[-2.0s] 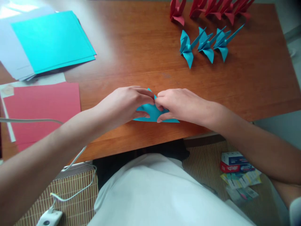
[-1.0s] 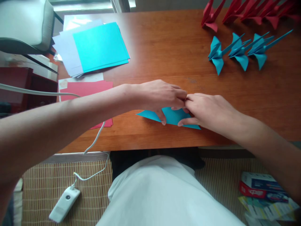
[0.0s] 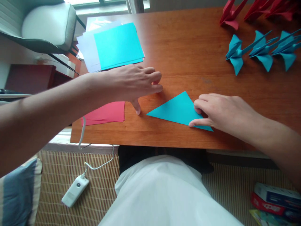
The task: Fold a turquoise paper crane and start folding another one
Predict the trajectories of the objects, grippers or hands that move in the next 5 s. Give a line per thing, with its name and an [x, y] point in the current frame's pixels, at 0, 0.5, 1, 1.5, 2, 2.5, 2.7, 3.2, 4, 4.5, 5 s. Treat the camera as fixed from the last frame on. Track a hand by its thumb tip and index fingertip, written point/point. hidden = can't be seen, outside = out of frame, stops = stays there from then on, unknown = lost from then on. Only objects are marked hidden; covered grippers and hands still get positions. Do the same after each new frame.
turquoise origami paper sheet: [181, 112] [179, 110] [178, 110] [178, 110] [179, 110] [179, 109] [181, 112] [175, 119] [172, 124] [173, 128] [171, 117]
left hand: [151, 104]/[155, 94] [181, 144]/[183, 122] [178, 154]/[179, 122] [161, 146]/[155, 114] [160, 143]/[153, 114] [171, 149]/[171, 124] [171, 148]/[171, 124] [171, 146]/[188, 136] [161, 131]/[169, 115] [168, 151]/[175, 127] [159, 134]/[166, 132]
right hand: [190, 122]/[202, 114] [194, 119]/[195, 114] [180, 146]/[187, 122] [194, 149]/[208, 126] [202, 147]/[219, 129] [195, 120]/[201, 106] [197, 123]/[198, 117] [175, 141]/[174, 144] [175, 153]/[175, 121] [188, 144]/[176, 129] [192, 130]/[184, 129]

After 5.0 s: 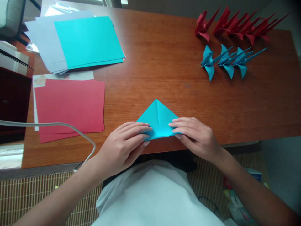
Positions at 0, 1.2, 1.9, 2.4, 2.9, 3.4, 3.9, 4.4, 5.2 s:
turquoise origami paper sheet: [158, 124] [158, 119] [156, 118] stops
left hand: [146, 142]/[153, 139] [171, 146]/[168, 121] stops
right hand: [178, 135]/[171, 134] [174, 115]/[172, 107] [165, 111]/[158, 104] stops

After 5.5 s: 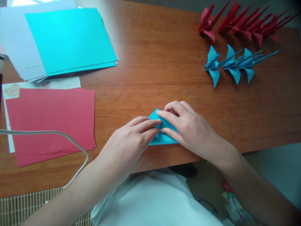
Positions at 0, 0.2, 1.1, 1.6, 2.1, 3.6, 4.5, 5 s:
turquoise origami paper sheet: [157, 131] [156, 131] [159, 131] [162, 131] [162, 133] [156, 135] [152, 134] [153, 138]
left hand: [154, 134]/[161, 132] [157, 133]/[158, 134] [158, 140]/[160, 130] [160, 141]/[163, 128] [162, 140]/[160, 131] [147, 160]/[148, 148] [159, 182]/[154, 148] [141, 179]/[126, 156]
right hand: [163, 128]/[158, 116] [161, 131]/[158, 117] [177, 133]/[169, 115] [188, 130]/[182, 114] [167, 141]/[169, 127] [169, 138]/[174, 133] [170, 135]/[161, 124] [169, 137]/[167, 123]

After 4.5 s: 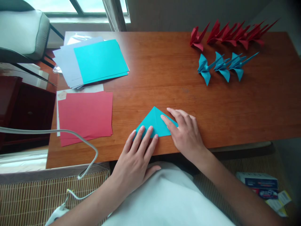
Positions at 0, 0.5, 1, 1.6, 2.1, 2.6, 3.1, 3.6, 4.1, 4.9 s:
turquoise origami paper sheet: [156, 125] [156, 127] [163, 126] [166, 124] [164, 122] [163, 124] [161, 137] [162, 123] stops
left hand: [162, 166]/[157, 136] [147, 163]/[135, 139] [145, 156]/[132, 130] [150, 126]/[147, 132] [148, 124]/[141, 130] [153, 133]/[162, 123] [148, 146]/[161, 135] [128, 136]/[138, 122] [172, 157]/[173, 131] [178, 155]/[175, 129]
right hand: [171, 126]/[163, 116] [169, 126]/[166, 114] [176, 128]/[175, 128] [184, 121]/[182, 120] [180, 119]/[181, 119] [180, 123]/[178, 108] [178, 152]/[165, 145] [177, 131]/[173, 119] [180, 124]/[177, 116] [167, 117]/[155, 114]

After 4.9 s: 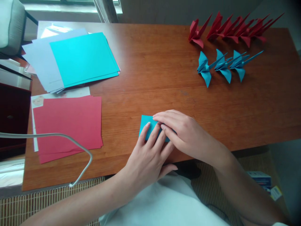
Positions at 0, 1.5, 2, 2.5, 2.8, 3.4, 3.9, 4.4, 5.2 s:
right hand: [165, 126]/[152, 122] [164, 122]/[152, 120] [186, 125]/[183, 111] [183, 126]/[182, 118] [180, 125]/[183, 123] [181, 127]/[183, 125] [185, 126]/[187, 127] [187, 122]/[186, 126] [187, 122]/[186, 126]

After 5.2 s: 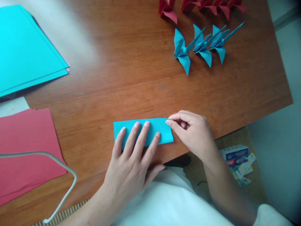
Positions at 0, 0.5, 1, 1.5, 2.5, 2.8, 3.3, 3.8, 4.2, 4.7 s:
turquoise origami paper sheet: [143, 132] [143, 132] [146, 134] [145, 134] [144, 132] [144, 132] [143, 134] [137, 136] stops
right hand: [169, 121]/[168, 125] [168, 121]/[168, 125] [169, 122]/[170, 127] [169, 122]/[169, 126] [172, 120]/[169, 122] [173, 120]/[169, 117] [145, 122]/[132, 122] [126, 122]/[119, 127] [123, 123]/[119, 127] [119, 124]/[121, 129]

